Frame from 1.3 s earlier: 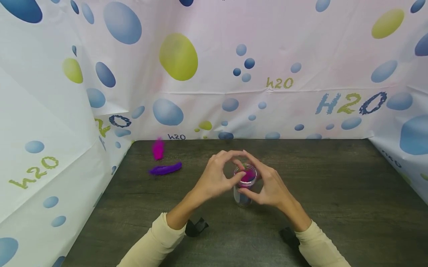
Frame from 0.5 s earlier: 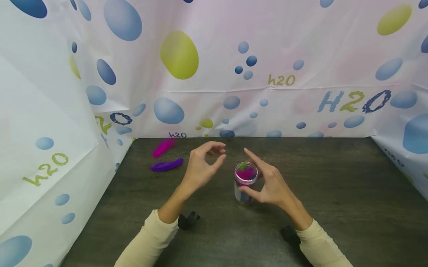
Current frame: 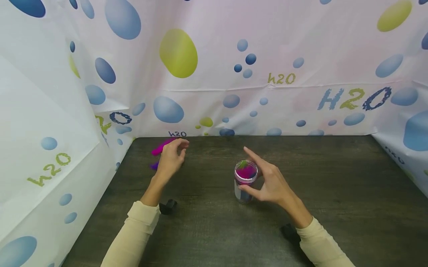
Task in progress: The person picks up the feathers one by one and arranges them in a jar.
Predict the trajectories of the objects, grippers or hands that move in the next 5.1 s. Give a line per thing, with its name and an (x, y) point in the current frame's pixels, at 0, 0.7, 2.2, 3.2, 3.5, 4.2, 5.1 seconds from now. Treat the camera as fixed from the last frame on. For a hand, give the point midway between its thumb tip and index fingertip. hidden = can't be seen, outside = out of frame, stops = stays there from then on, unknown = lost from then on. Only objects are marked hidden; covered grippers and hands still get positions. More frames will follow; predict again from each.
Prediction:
purple feather: (155, 166) (171, 162) (183, 152) (186, 159) (190, 157) (221, 154) (237, 159)
left hand: (186, 147) (180, 155) (181, 148) (176, 135) (178, 135) (205, 126) (224, 132)

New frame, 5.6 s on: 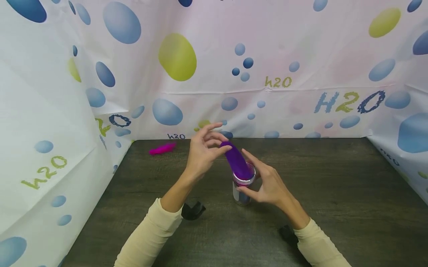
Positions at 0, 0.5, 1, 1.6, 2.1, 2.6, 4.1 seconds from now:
purple feather: (237, 162) (239, 164) (240, 167) (243, 171) (245, 173) stops
left hand: (227, 136) (230, 139) (236, 143) (241, 150) (243, 152) (225, 144) (171, 144)

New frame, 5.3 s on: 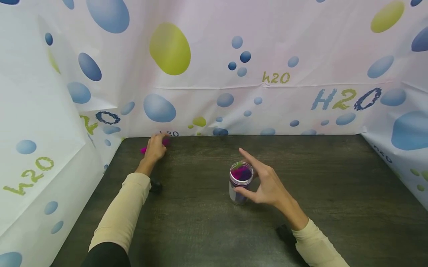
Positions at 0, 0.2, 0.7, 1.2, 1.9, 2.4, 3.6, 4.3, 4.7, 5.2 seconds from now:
magenta feather: (154, 147) (154, 147) (154, 148) (154, 148) (154, 148) (164, 148) (181, 146) (203, 156) (222, 153) (240, 158)
left hand: (164, 140) (165, 139) (165, 143) (162, 143) (167, 146) (164, 144) (173, 125) (200, 122) (219, 120) (236, 127)

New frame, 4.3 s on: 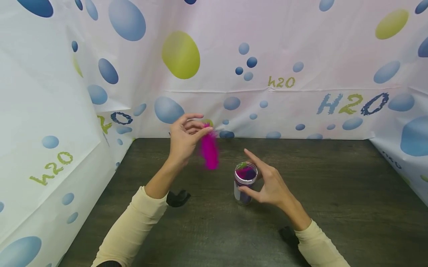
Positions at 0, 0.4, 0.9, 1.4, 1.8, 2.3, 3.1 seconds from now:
magenta feather: (209, 150) (226, 148) (242, 153) (245, 162) (245, 169) (247, 172) (248, 175)
left hand: (207, 122) (225, 121) (242, 127) (244, 141) (245, 149) (249, 159) (250, 164)

